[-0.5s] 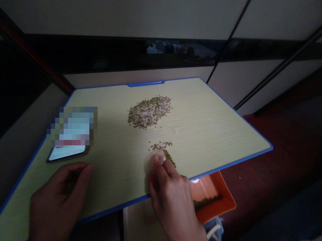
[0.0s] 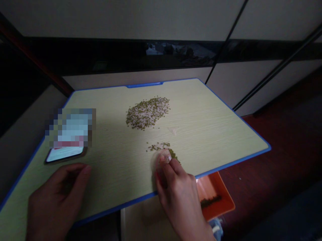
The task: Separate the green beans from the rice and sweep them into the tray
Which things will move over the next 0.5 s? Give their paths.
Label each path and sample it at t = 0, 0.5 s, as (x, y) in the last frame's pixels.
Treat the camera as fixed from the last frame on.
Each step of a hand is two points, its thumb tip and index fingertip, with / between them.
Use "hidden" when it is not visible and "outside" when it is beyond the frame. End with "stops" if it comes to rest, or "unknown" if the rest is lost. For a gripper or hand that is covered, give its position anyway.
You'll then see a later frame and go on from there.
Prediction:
clear pink plastic protractor: (162, 161) (168, 159)
small pile of green beans: (174, 156) (179, 152)
right hand: (163, 171)/(159, 155) (170, 169)/(165, 153)

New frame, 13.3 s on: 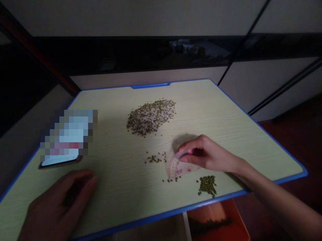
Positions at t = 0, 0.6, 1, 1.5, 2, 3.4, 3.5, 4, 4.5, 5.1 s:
clear pink plastic protractor: (180, 166) (178, 165) (131, 207) (134, 193) (152, 183) (185, 188) (218, 187) (186, 149) (180, 173) (190, 182)
right hand: (179, 160)/(178, 158) (185, 168)/(185, 171) (134, 235)/(128, 214) (130, 223)/(123, 197) (160, 213)/(143, 188) (206, 213)/(186, 199) (219, 188)/(202, 184) (188, 146)/(187, 141) (179, 168)/(175, 163) (190, 178)/(184, 174)

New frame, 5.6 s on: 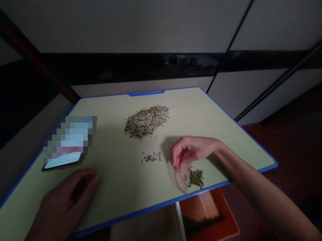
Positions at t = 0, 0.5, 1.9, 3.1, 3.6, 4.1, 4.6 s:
clear pink plastic protractor: (182, 177) (181, 174) (177, 172) (176, 136) (173, 154) (174, 150) (174, 150)
left hand: (96, 178)/(94, 177) (98, 177)/(96, 177) (141, 215)/(142, 217) unknown
right hand: (181, 172)/(178, 169) (182, 172)/(177, 164) (178, 172)/(173, 160) (178, 132)/(184, 132) (175, 152)/(182, 151) (175, 149)/(182, 146) (175, 148)/(181, 147)

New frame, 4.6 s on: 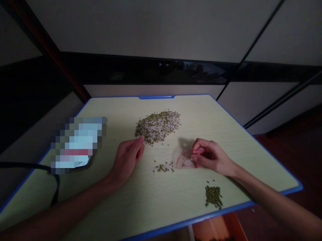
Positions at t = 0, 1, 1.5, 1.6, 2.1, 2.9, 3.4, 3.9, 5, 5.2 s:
clear pink plastic protractor: (188, 160) (183, 150) (183, 154) (186, 152) (187, 157) (185, 163) (186, 158) (185, 160) (186, 160) (186, 163)
left hand: (143, 137)/(136, 159) (150, 140)/(145, 157) (149, 140)/(146, 157) stops
right hand: (190, 158)/(196, 157) (183, 147)/(187, 145) (185, 152)/(186, 149) (186, 150)/(188, 147) (189, 154)/(191, 153) (187, 160)/(191, 159) (189, 156)/(194, 154) (188, 157)/(192, 156) stops

